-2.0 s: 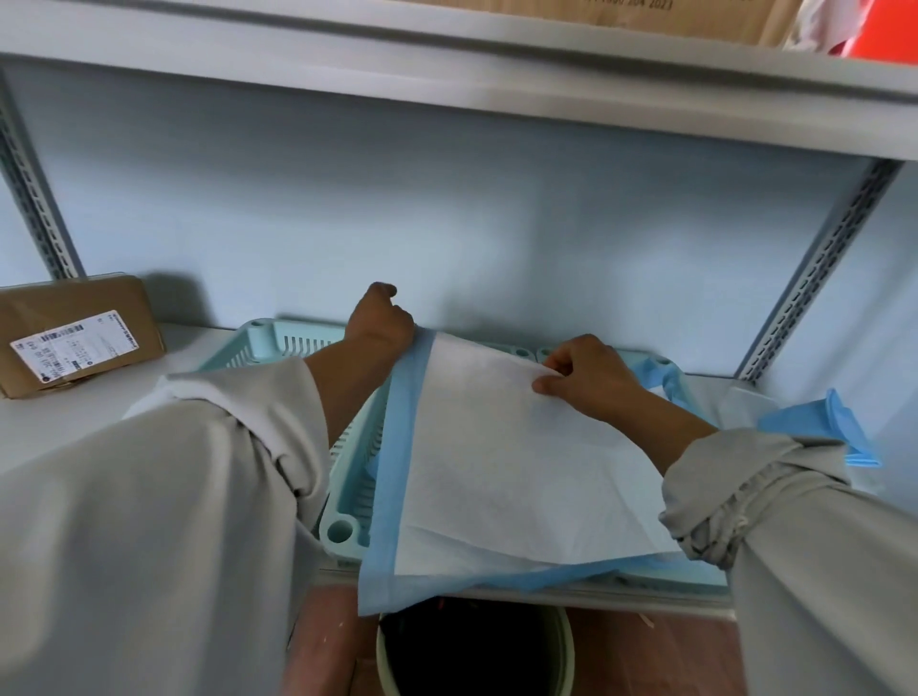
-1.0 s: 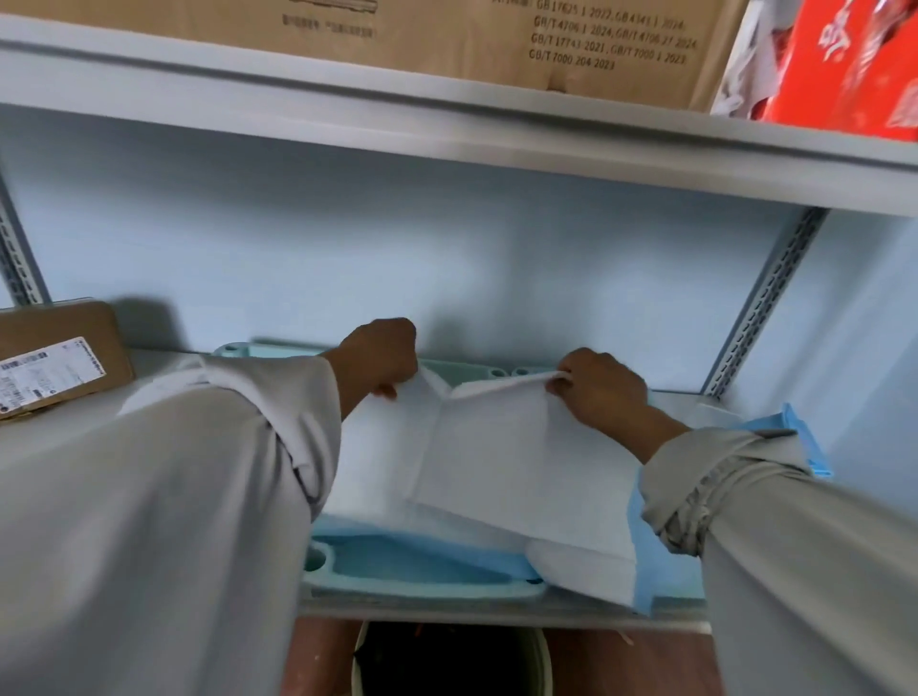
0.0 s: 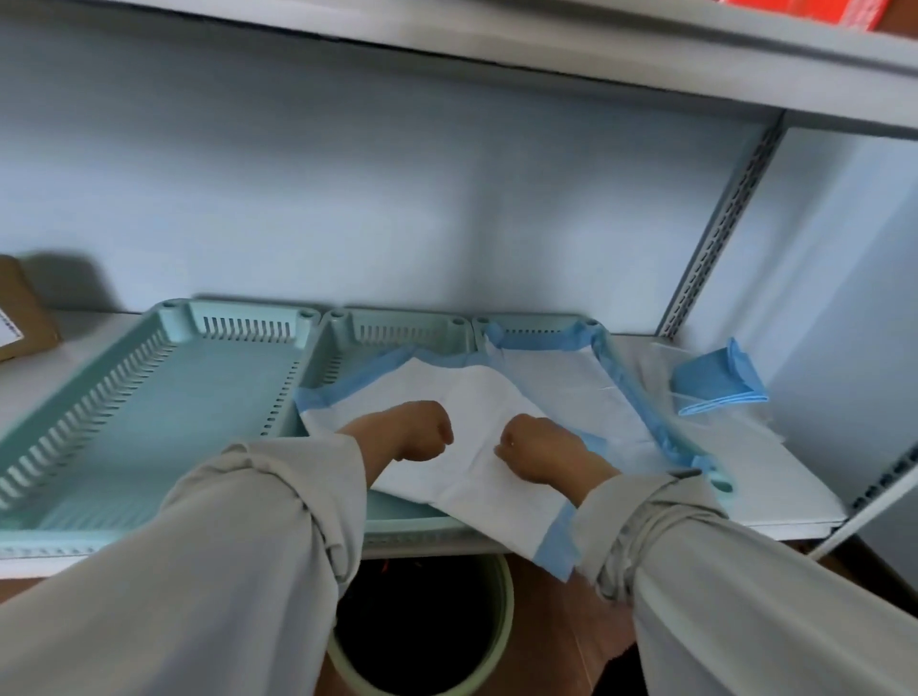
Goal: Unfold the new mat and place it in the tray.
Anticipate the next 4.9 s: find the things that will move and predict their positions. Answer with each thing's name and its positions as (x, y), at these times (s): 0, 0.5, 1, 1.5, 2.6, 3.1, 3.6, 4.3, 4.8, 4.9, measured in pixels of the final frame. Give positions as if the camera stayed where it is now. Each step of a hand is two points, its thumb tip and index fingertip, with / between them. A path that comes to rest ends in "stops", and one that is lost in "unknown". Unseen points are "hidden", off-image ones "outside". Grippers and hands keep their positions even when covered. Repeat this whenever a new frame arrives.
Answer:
white absorbent mat with blue border: (466, 445) (480, 455) (464, 492) (458, 482) (459, 462) (456, 481) (457, 476) (459, 475) (476, 479) (477, 481)
left hand: (434, 439)/(448, 436) (469, 525)/(461, 503) (421, 498)/(399, 512) (344, 417)/(317, 399) (351, 377)/(356, 376) (445, 404)/(439, 395) (484, 386)/(476, 403) (466, 404)/(461, 406) (501, 425)/(492, 423) (498, 438)/(493, 428)
right hand: (489, 443)/(508, 440) (519, 501)/(518, 483) (484, 537)/(492, 530) (487, 396)/(515, 384) (518, 340)/(516, 347) (502, 393)/(509, 400) (486, 381)/(485, 399) (506, 394)/(508, 406) (507, 398)/(527, 412) (502, 411)/(519, 420)

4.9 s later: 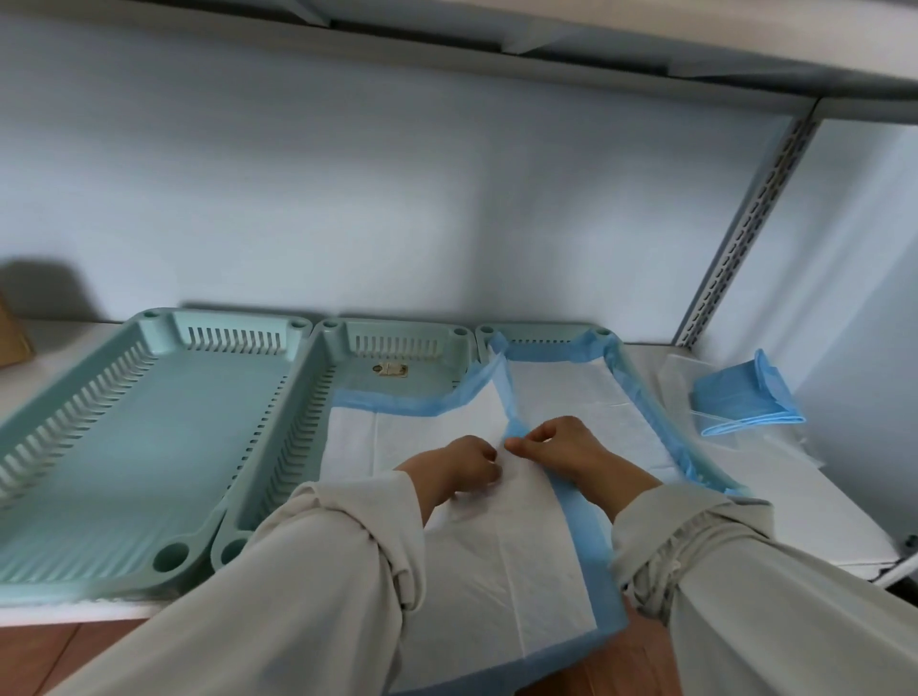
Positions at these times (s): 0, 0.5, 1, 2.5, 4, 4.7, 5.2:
white absorbent mat with blue border: (473, 517) (455, 516) (461, 499) (468, 517) (427, 514) (420, 493) (382, 455)
left hand: (498, 467)/(493, 454) (362, 448)/(360, 434) (355, 454)/(343, 445) (372, 457)/(340, 422) (333, 494)/(315, 437) (319, 496)/(343, 427) (289, 457)/(308, 428)
right hand: (503, 437)/(521, 446) (508, 424)/(516, 438) (527, 379)/(534, 386) (527, 422)/(556, 419) (491, 473)/(532, 474) (514, 433)/(518, 413) (471, 444)/(476, 432)

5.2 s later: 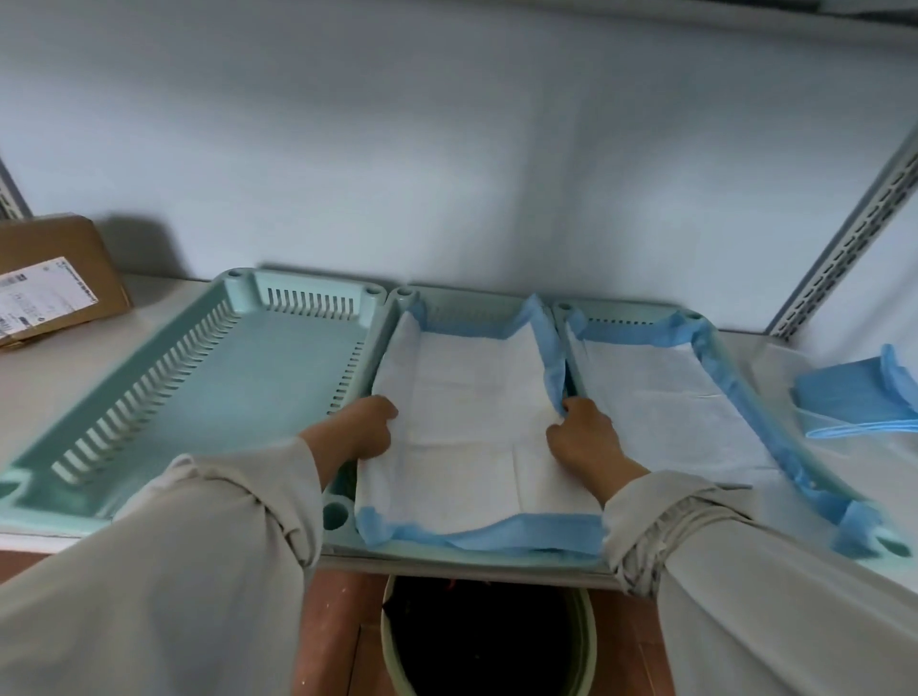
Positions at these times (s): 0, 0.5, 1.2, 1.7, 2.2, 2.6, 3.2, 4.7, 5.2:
left hand: (378, 425)/(392, 398) (385, 424)/(401, 395) (423, 530)/(421, 430) (386, 495)/(419, 438) (437, 465)/(425, 423) (443, 467)/(396, 414) (447, 420)/(396, 371) (469, 454)/(461, 391) (417, 520)/(430, 452)
right hand: (561, 427)/(563, 414) (550, 440)/(549, 425) (535, 485)/(534, 471) (542, 529)/(532, 516) (447, 490)/(437, 451) (483, 461)/(504, 421) (481, 399)/(508, 373) (463, 445)/(458, 387) (539, 531)/(531, 505)

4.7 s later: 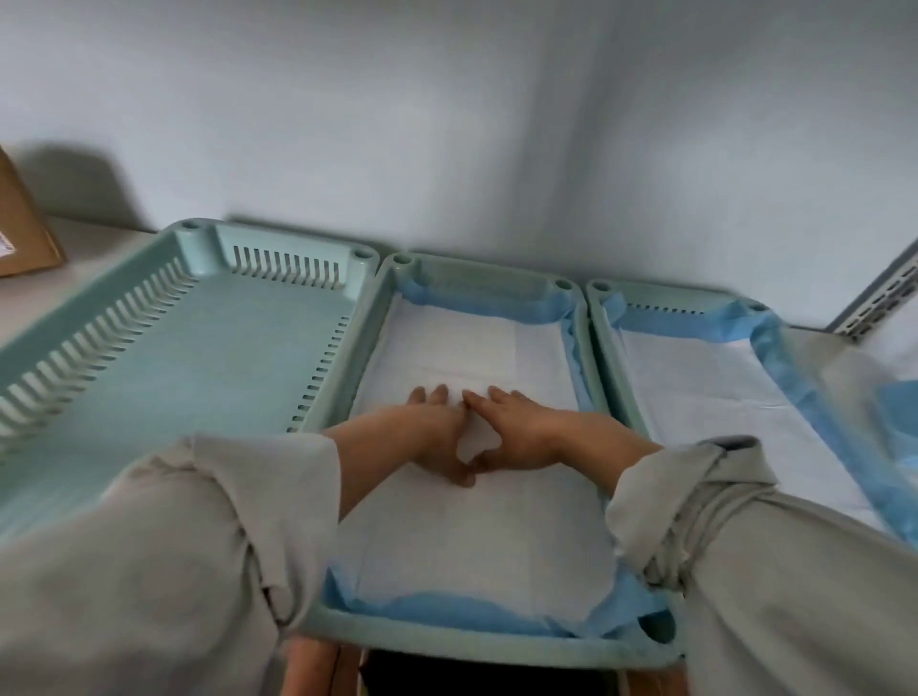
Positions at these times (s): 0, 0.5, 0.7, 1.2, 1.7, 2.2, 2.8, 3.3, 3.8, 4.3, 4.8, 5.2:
white absorbent mat with blue border: (470, 423) (461, 423) (464, 424) (467, 418) (465, 410) (462, 414) (501, 358) stops
white absorbent mat with blue border: (902, 419) (902, 419) (902, 419) (902, 419) (902, 419) (902, 419) (902, 419) (902, 419) (902, 419) (902, 419) (912, 417) outside
left hand: (476, 474)/(469, 388) (403, 571)/(426, 472) (393, 601)/(408, 479) (513, 596)/(489, 555) (443, 653)/(451, 587) (484, 682)/(428, 590) (559, 465)/(544, 455) (778, 467)/(762, 455) (785, 471)/(789, 437) (797, 484)/(800, 432) (797, 485)/(795, 434) (823, 474)/(804, 439)
right hand: (469, 461)/(466, 383) (571, 597)/(558, 554) (572, 595)/(566, 593) outside/(495, 611) (537, 659)/(538, 595) (512, 685)/(522, 613) (670, 478)/(648, 446) (813, 494)/(793, 469) (907, 479)/(885, 440) outside outside outside

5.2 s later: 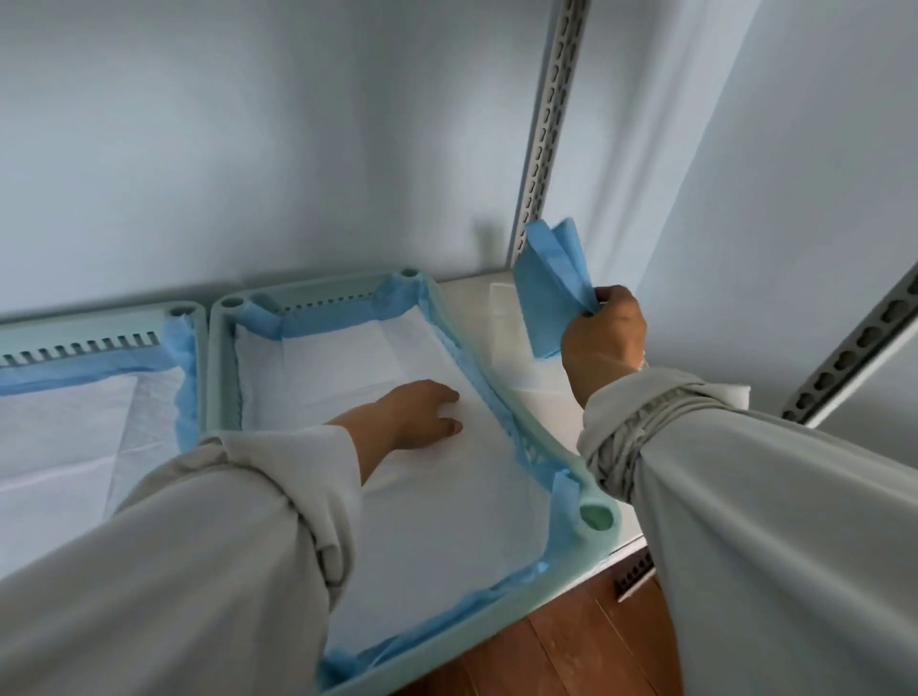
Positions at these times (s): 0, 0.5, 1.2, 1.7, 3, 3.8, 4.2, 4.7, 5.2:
white absorbent mat with blue border: (555, 287) (395, 256) outside outside outside outside outside outside outside
left hand: (460, 418)/(454, 385) (371, 363)/(347, 273) outside outside outside outside outside outside outside
right hand: (596, 322)/(592, 298) (447, 312)/(451, 289) outside outside (47, 565)/(72, 469) outside outside outside outside

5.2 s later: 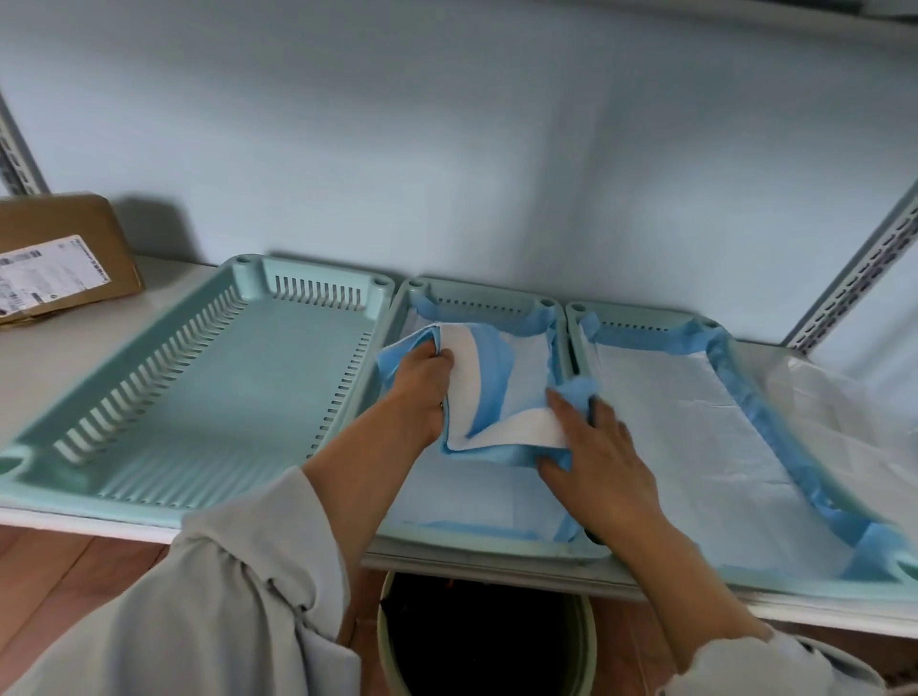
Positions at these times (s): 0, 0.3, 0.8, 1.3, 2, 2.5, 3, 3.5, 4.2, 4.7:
white absorbent mat with blue border: (485, 395) (491, 423) (483, 440) (491, 444) (524, 440) (573, 422) (569, 427) (563, 422) (557, 417) (548, 420)
left hand: (448, 355)/(454, 342) (464, 357)/(475, 337) (475, 402)/(499, 370) (507, 450)/(504, 366) (486, 402)/(524, 357) (480, 435)/(493, 381) (508, 439)/(472, 409) (504, 434)/(477, 415) (505, 386)/(492, 387) (503, 380)/(505, 394)
right hand: (540, 452)/(546, 384) (518, 452)/(522, 479) (521, 434)/(542, 470) (550, 450)/(519, 404) (576, 436)/(578, 384) (647, 464)/(646, 412) (528, 493)/(544, 421) (540, 450)/(541, 395) (537, 439)/(559, 362) (478, 435)/(513, 344)

